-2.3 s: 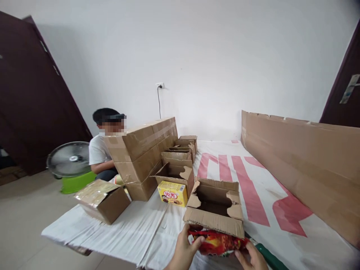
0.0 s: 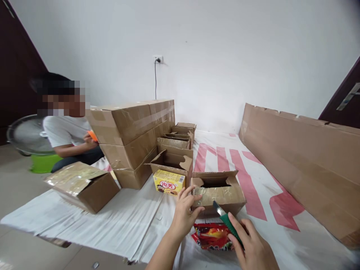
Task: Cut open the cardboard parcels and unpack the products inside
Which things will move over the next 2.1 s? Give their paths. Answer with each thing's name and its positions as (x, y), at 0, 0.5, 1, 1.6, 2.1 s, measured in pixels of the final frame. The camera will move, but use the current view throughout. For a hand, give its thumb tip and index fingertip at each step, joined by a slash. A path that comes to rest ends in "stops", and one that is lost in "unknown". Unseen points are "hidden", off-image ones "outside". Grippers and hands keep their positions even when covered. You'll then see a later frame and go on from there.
green utility knife: (226, 220) (223, 213) (227, 212) (258, 213) hidden
right hand: (233, 235)/(228, 213) (227, 225)/(225, 207) (228, 218)/(225, 204) (259, 220)/(258, 210) (235, 206)/(234, 200)

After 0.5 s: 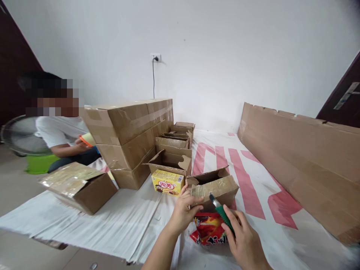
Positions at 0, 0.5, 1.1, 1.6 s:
green utility knife: (222, 213) (225, 211) (256, 212) hidden
right hand: (225, 224)/(223, 206) (227, 217)/(223, 203) (257, 219)/(256, 209) (233, 205)/(232, 199)

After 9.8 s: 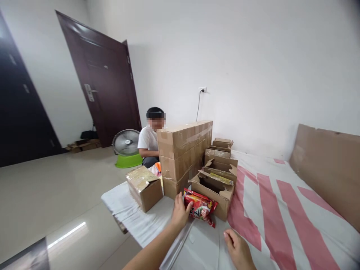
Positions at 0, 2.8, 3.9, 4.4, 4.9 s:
green utility knife: hidden outside (254, 261) outside hidden
cardboard parcel with glossy tape: (145, 187) outside outside outside outside
left hand: (190, 202)/(183, 193) (234, 258)/(232, 260) (233, 255)/(232, 263) (231, 254)/(230, 262) (233, 257)/(232, 260)
right hand: (225, 233)/(224, 240) outside outside/(255, 254) outside unknown

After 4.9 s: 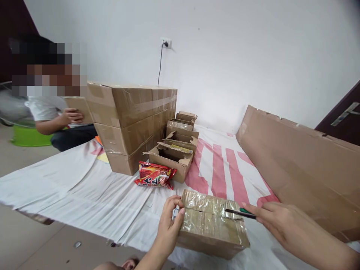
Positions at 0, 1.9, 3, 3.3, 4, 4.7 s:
green utility knife: hidden (238, 209) (264, 261) stops
cardboard parcel with glossy tape: (211, 224) (214, 231) (215, 236) stops
left hand: (184, 207)/(183, 209) (182, 222)/(185, 223) (190, 234)/(195, 220) (189, 234)/(194, 216) (188, 237)/(192, 228) (193, 236)/(195, 223)

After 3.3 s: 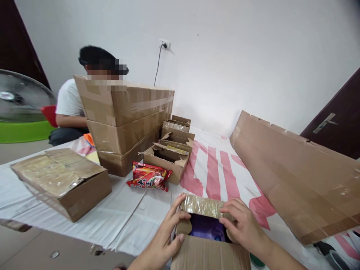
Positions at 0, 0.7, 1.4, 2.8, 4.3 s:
cardboard parcel with glossy tape: (209, 236) (208, 237) (211, 236) (216, 245) (225, 251)
left hand: (185, 235)/(190, 218) (185, 238)/(188, 230) (189, 237)/(191, 224) (191, 235)/(197, 218) (209, 224)/(224, 213)
right hand: (222, 217)/(221, 213) (217, 210)/(219, 216) (223, 204)/(211, 204) (239, 230)/(237, 237) (244, 240)/(245, 247)

